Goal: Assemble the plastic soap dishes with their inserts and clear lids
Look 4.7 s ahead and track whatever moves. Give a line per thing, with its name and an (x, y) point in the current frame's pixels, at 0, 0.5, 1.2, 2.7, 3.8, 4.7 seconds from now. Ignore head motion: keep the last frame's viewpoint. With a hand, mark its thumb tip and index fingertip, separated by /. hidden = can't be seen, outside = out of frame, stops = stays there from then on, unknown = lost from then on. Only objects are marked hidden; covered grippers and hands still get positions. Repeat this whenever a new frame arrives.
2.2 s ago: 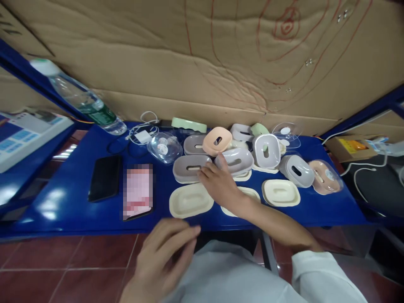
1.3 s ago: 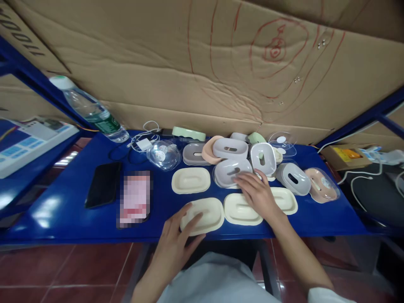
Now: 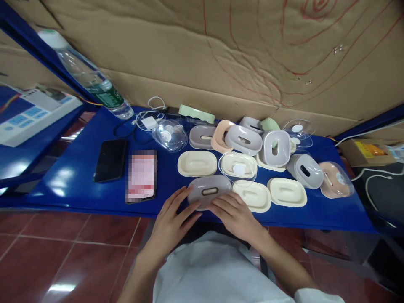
large gray slotted insert: (210, 191) (208, 190) (207, 192) (203, 196) (186, 189) (186, 189)
lavender slotted insert: (244, 140) (244, 140) (244, 140) (244, 140) (244, 140) (242, 198)
cream soap dish base: (252, 196) (252, 196) (252, 196) (252, 196) (251, 191) (228, 210)
clear lid with sticker: (238, 169) (238, 169) (214, 209) (203, 195) (186, 189) (186, 189)
left hand: (195, 210)/(200, 202) (194, 208)/(200, 201) (199, 217)/(209, 215) (194, 213)/(190, 196) (191, 217)/(193, 203) (222, 220)/(231, 208)
right hand: (217, 209)/(206, 208) (216, 209)/(205, 207) (242, 187)/(231, 190) (215, 212)/(206, 194) (255, 195)/(251, 190) (251, 221)/(242, 208)

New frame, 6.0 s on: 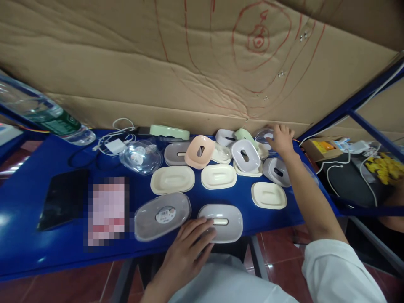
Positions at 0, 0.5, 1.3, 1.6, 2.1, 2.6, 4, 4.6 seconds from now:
large gray slotted insert: (162, 216) (162, 216) (162, 216) (162, 216) (162, 216) (162, 216) (174, 226) (120, 235)
lavender slotted insert: (220, 223) (218, 222) (219, 218) (220, 218) (219, 217) (217, 217) (227, 203) (197, 208)
clear lid with sticker: (163, 215) (163, 215) (163, 215) (163, 215) (163, 215) (163, 215) (176, 224) (122, 233)
clear lid with sticker: (268, 137) (252, 192) (220, 219) (220, 218) (220, 217) (219, 217) (228, 202) (197, 207)
left hand: (208, 240)/(217, 233) (206, 239)/(212, 232) (209, 238)/(211, 226) (208, 239)/(211, 225) (207, 238)/(209, 224) (210, 237)/(209, 222) (165, 244)/(169, 230) (123, 253)/(115, 242)
right hand: (268, 137)/(270, 128) (260, 190)/(258, 194) (222, 239)/(214, 235) (224, 239)/(213, 236) (224, 240)/(211, 236) (222, 239)/(214, 227) (230, 219)/(226, 202) (202, 227)/(197, 204)

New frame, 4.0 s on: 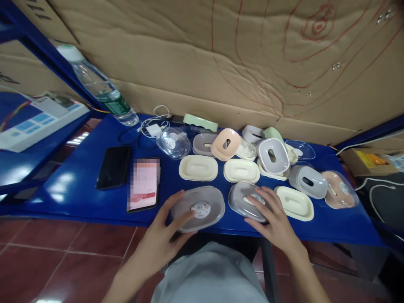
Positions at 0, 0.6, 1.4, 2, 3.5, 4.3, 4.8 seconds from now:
large gray slotted insert: (198, 210) (155, 207) (111, 136) (115, 135) stops
lavender slotted insert: (250, 200) (223, 198) (158, 151) (125, 158) (133, 156) stops
peach slotted insert: (226, 144) (226, 144) (226, 144) (226, 144) (227, 143) (211, 188) (211, 187)
cream soap dish base: (198, 168) (198, 168) (198, 168) (198, 168) (198, 168) (207, 204) hidden
clear lid with sticker: (199, 209) (156, 205) (110, 132) (115, 131) (118, 131) stops
clear lid with sticker: (251, 199) (224, 197) (158, 148) (125, 155) (132, 152) stops
left hand: (187, 224)/(193, 212) (155, 222)/(150, 211) (126, 147)/(101, 134) (109, 146)/(104, 136) (66, 161)/(39, 139) (199, 207)/(205, 195) (200, 207)/(204, 199)
right hand: (249, 216)/(248, 199) (223, 218)/(222, 194) (155, 167)/(150, 147) (136, 166)/(116, 153) (222, 156)/(219, 150) (224, 213)/(218, 197) (224, 204)/(216, 195)

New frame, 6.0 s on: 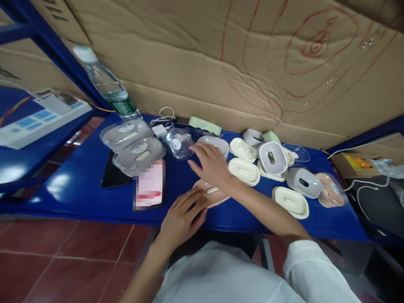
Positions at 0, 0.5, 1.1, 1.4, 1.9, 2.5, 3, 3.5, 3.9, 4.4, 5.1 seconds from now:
peach slotted insert: (211, 192) (213, 194) (214, 188) (213, 189) (213, 191) (210, 190) (202, 180) (190, 174) stops
lavender slotted insert: (273, 158) (273, 158) (273, 158) (273, 158) (273, 158) (273, 158) (273, 158) (273, 158) (277, 153) (229, 192) (229, 193)
cream soap dish base: (244, 172) (244, 172) (244, 172) (244, 172) (244, 172) (244, 172) (243, 170) (233, 191) (229, 197) hidden hidden
clear lid with sticker: (179, 144) (181, 143) (215, 188) (214, 189) (214, 191) (212, 189) (204, 179) (191, 171) stops
left hand: (203, 208)/(209, 201) (205, 210)/(208, 204) (202, 205)/(205, 188) (202, 205)/(204, 188) (201, 207)/(203, 187) (203, 207)/(203, 189) (196, 198)/(190, 184) (224, 217)/(230, 206) (219, 211)/(221, 211) (218, 207)/(225, 191) (219, 207)/(224, 194)
right hand: (191, 160)/(189, 149) (184, 159)/(183, 142) (227, 205)/(214, 190) (227, 207)/(213, 193) (221, 211)/(211, 195) (222, 211)/(210, 200) (224, 193)/(221, 174) (243, 184)/(235, 171) (273, 163)/(273, 162) (240, 209)/(231, 205) (246, 161)/(253, 150)

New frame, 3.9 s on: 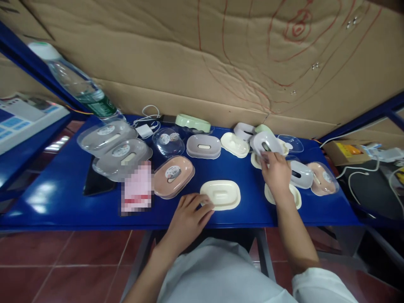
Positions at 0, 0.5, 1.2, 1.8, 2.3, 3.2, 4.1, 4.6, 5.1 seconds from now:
lavender slotted insert: (267, 146) (219, 189) (219, 190) (216, 187) (214, 187) (208, 199) (206, 175) stops
gray-lavender slotted insert: (204, 146) (204, 146) (204, 146) (204, 146) (204, 146) (204, 148) (240, 198) (232, 196) (228, 203)
small lavender slotted insert: (244, 131) (244, 131) (244, 131) (244, 131) (244, 131) (244, 131) (244, 131) (253, 140) (231, 195)
clear lid with sticker: hidden hidden (234, 148) (217, 185) (215, 186) (209, 198) (208, 173) stops
left hand: (209, 209)/(212, 209) (208, 205)/(215, 189) (210, 205)/(214, 192) (209, 204)/(197, 180) (206, 201)/(202, 180) (210, 210)/(204, 209) (226, 220)/(232, 213) (218, 217)/(223, 206) (219, 216)/(220, 198)
right hand: (263, 157)/(264, 156) (231, 206)/(221, 202) (237, 157)/(243, 145) (223, 201)/(215, 184) (219, 201)/(209, 188) (206, 162)/(203, 153) (249, 218)/(241, 208) (255, 157)/(252, 149) (244, 214)/(230, 207)

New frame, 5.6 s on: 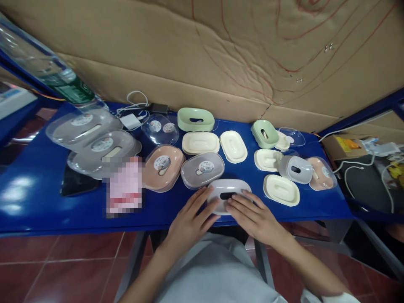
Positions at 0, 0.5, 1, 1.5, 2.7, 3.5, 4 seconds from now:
gray-lavender slotted insert: hidden hidden hidden (222, 211) (235, 200) (234, 196) (230, 196)
small lavender slotted insert: (228, 195) (228, 196) (229, 196) (229, 203) (246, 145) stops
cream soap dish base: (282, 190) (282, 190) (282, 190) (282, 190) (258, 189) hidden hidden
left hand: (215, 213)/(219, 201) (216, 214)/(219, 203) (215, 213)/(219, 198) (219, 229)/(207, 189) (220, 217)/(222, 208) (222, 214)/(227, 200) (216, 212)/(218, 192)
right hand: (238, 216)/(224, 211) (237, 213)/(225, 208) (237, 214)/(226, 208) (239, 222)/(233, 216) (261, 212)/(256, 195) (246, 211)/(242, 193) (289, 179)/(292, 169)

